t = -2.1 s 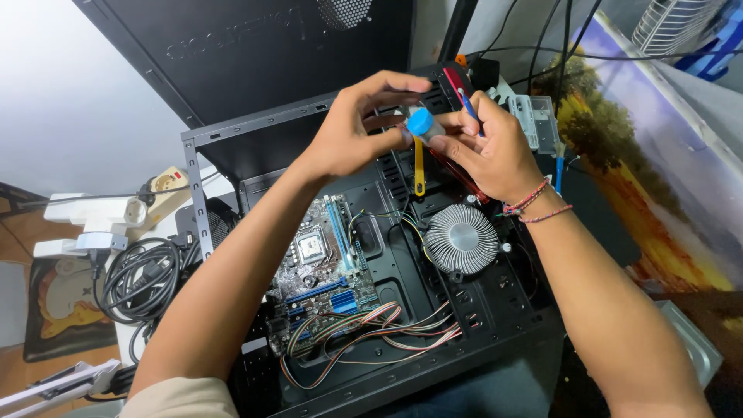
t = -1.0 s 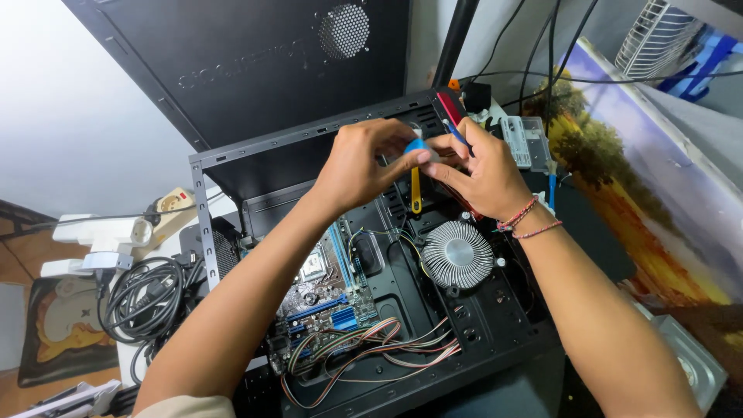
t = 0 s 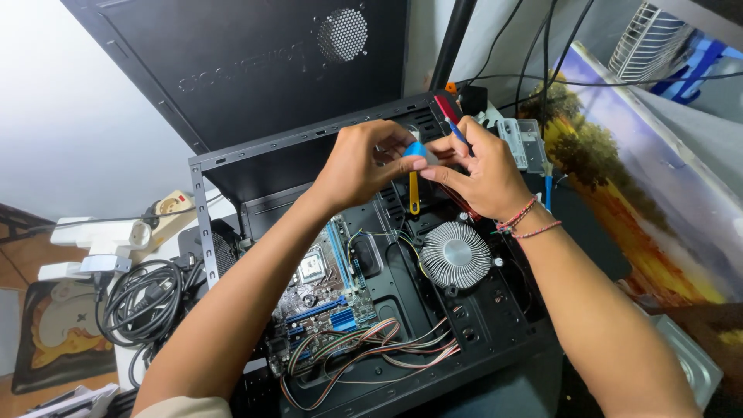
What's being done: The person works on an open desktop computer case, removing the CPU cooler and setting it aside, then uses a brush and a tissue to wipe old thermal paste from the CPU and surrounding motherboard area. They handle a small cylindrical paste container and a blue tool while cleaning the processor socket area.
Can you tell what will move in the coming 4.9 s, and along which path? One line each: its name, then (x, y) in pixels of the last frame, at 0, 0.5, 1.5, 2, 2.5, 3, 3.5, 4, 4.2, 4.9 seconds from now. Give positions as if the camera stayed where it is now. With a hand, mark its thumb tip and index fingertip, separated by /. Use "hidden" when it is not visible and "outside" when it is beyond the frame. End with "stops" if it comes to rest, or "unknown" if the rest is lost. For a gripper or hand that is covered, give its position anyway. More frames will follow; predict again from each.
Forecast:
small paste container with blue cap: (419, 154) (419, 157) (456, 156) (518, 167) (589, 227) (568, 246) hidden hidden hidden hidden
thin blue spreader tool: (460, 136) (460, 132) (477, 126) (575, 141) (629, 214) (595, 229) (552, 205) (614, 190) (596, 191) (360, 159)
crumpled white tissue: hidden hidden hidden hidden (562, 225) (562, 225) (562, 212) (573, 197) (558, 198) (324, 215)
left hand: (423, 165)/(410, 145) (424, 169)/(411, 147) (412, 167)/(410, 144) (456, 194)/(461, 177) (565, 206)/(568, 192) (573, 203)/(585, 182) (565, 210)/(568, 191) (561, 219)/(581, 183) (557, 211)/(567, 183) (324, 227)/(321, 195)
right hand: (427, 170)/(465, 155) (429, 174)/(460, 156) (449, 168)/(481, 149) (513, 177)/(564, 163) (581, 232)/(615, 225) (558, 255)/(583, 230) (542, 225)/(558, 209) (567, 209)/(607, 207) (543, 213)/(578, 203) (373, 162)/(380, 176)

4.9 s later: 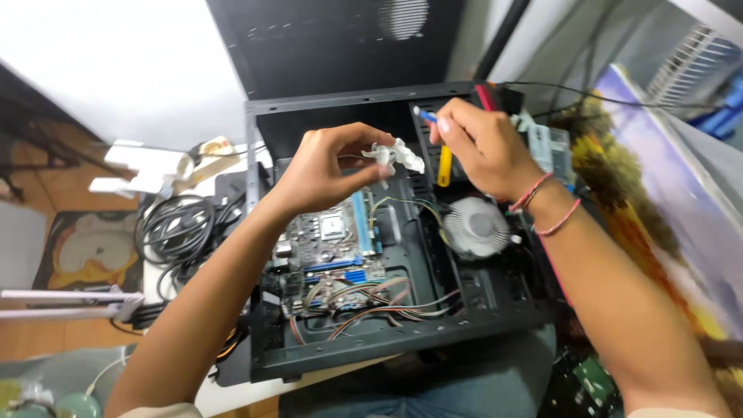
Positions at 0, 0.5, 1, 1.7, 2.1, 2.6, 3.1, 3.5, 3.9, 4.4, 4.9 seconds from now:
thin blue spreader tool: (430, 117) (361, 149) (365, 149) (361, 165) (362, 159) (366, 160) (371, 170) (374, 168) (377, 164) (372, 165) (374, 172)
crumpled white tissue: (394, 157) (333, 150) (354, 156) (340, 159) (351, 158) (356, 159) (361, 180) (360, 176) (359, 172) (359, 169) (361, 176)
left hand: (388, 171)/(389, 143) (336, 163)/(329, 144) (353, 159)/(347, 146) (348, 167)/(335, 157) (349, 167)/(342, 150) (350, 168)/(348, 153) (358, 178)/(358, 167) (355, 176)/(353, 167) (354, 171)/(351, 158) (358, 177)/(355, 155) (360, 183)/(357, 164)
right hand: (442, 122)/(442, 138) (369, 157)/(362, 143) (374, 155)/(370, 146) (368, 174)/(369, 165) (372, 167)/(370, 159) (374, 166)/(373, 160) (381, 175)/(377, 169) (386, 169)/(381, 167) (388, 166)/(387, 161) (384, 173)/(380, 162) (383, 179)/(384, 173)

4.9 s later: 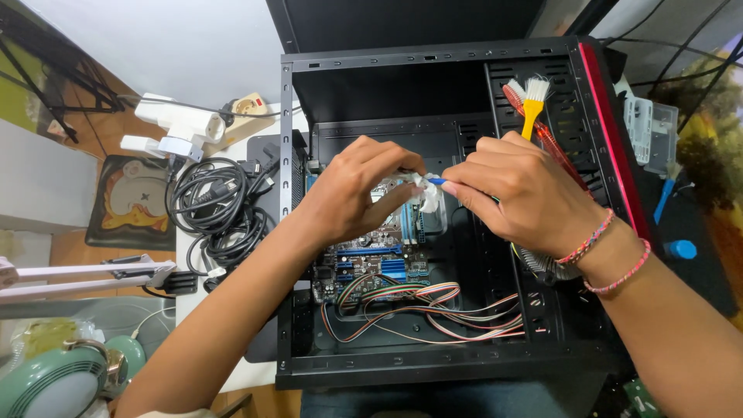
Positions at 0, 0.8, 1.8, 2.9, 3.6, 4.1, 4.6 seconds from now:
crumpled white tissue: (423, 190) (422, 191) (414, 186) (414, 175) (417, 174) (406, 171) (410, 173)
left hand: (418, 193)/(418, 169) (424, 196)/(417, 174) (411, 191)/(411, 167) (411, 180)/(406, 160) (415, 187)/(416, 162) (411, 182)/(411, 150) (408, 182)/(412, 151)
right hand: (449, 193)/(451, 184) (455, 194)/(461, 182) (438, 193)/(453, 189) (438, 198)/(454, 176) (448, 191)/(453, 179) (435, 192)/(444, 180) (434, 200)/(440, 186)

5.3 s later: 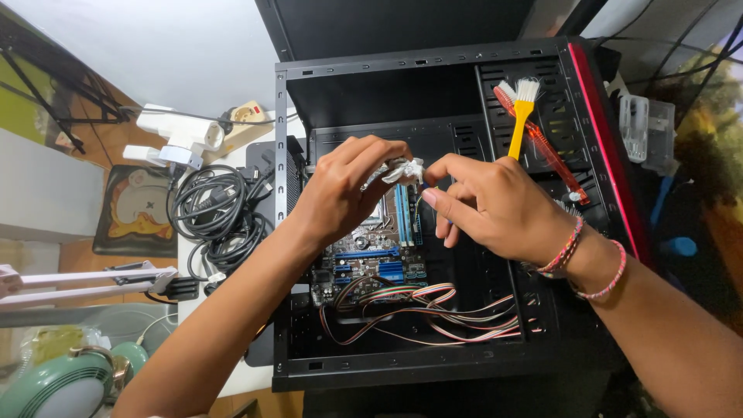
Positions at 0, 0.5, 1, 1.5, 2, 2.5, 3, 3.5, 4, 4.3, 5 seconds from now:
thin blue spreader tool: (426, 186) (428, 175) (445, 174) (429, 190) (435, 188) (436, 191) (440, 183) (434, 184) (430, 188) (427, 186) (429, 172)
crumpled white tissue: (403, 172) (393, 151) (403, 161) (402, 176) (410, 190) (411, 195) (414, 182) (407, 179) (406, 179) (405, 174) (403, 163)
left hand: (397, 179)/(402, 148) (391, 161)/(387, 130) (399, 171)/(398, 147) (407, 185)/(410, 159) (410, 194)/(418, 173) (412, 198)/(424, 180) (412, 192)/(412, 172) (407, 190)/(412, 163) (407, 188)/(411, 162) (406, 185)/(406, 158) (404, 172)/(407, 152)
right hand: (428, 197)/(429, 191) (432, 189)/(433, 182) (439, 183)/(450, 178) (430, 206)/(445, 198) (446, 195)/(443, 186) (448, 197)/(443, 186) (454, 189)/(455, 180) (444, 193)/(451, 187) (435, 201)/(446, 195) (432, 204)/(440, 193) (440, 184)/(441, 176)

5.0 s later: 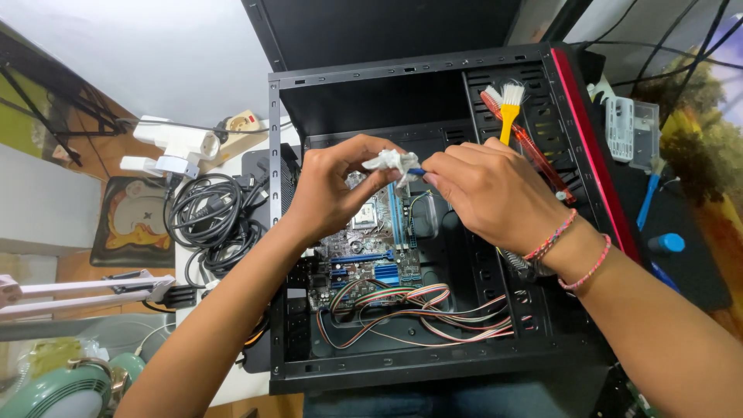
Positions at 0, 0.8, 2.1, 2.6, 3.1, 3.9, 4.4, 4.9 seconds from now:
thin blue spreader tool: (418, 172) (415, 182) (453, 164) (704, 176) (688, 208) hidden hidden hidden
crumpled white tissue: (392, 164) (397, 175) (416, 171) (611, 172) (700, 185) (677, 193) (669, 202) (625, 207)
left hand: (394, 173)/(396, 153) (392, 181)/(394, 164) (421, 184)/(412, 159) (619, 186)/(626, 157) (698, 194)/(722, 171) (668, 194)/(681, 173) (725, 153)/outside (595, 104)/(592, 98)
right hand: (429, 183)/(430, 175) (420, 192)/(443, 200) (465, 174)/(463, 168) (701, 193)/(713, 182) (662, 234)/(676, 232) (667, 213)/(697, 180) (667, 211)/(687, 196) (629, 214)/(638, 197)

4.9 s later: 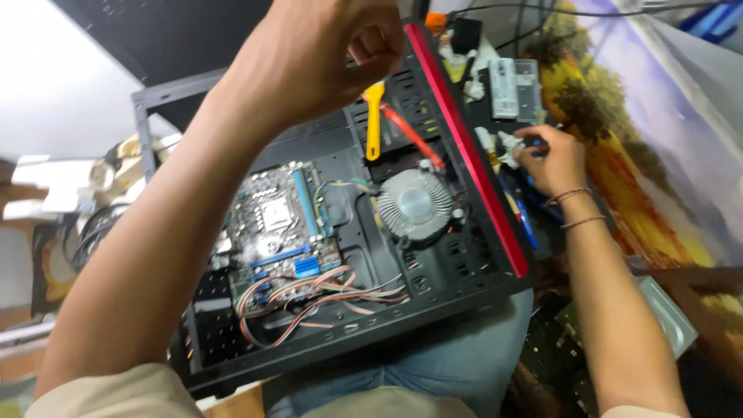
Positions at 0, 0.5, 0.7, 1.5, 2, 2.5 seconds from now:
round finned CPU cooler: (414, 204) (414, 204) (414, 204) (431, 207) (429, 201) (347, 129)
left hand: (390, 58)/(383, 52) (399, 125)/(386, 122) (413, 120)/(410, 118) (437, 246)/(427, 157) (440, 241)/(428, 143) (315, 184)/(289, 68)
right hand: (515, 153)/(519, 136) (531, 143)/(538, 125) (528, 146)/(536, 130) (534, 136)/(537, 119) (483, 164)/(479, 145) (364, 199)/(349, 144)

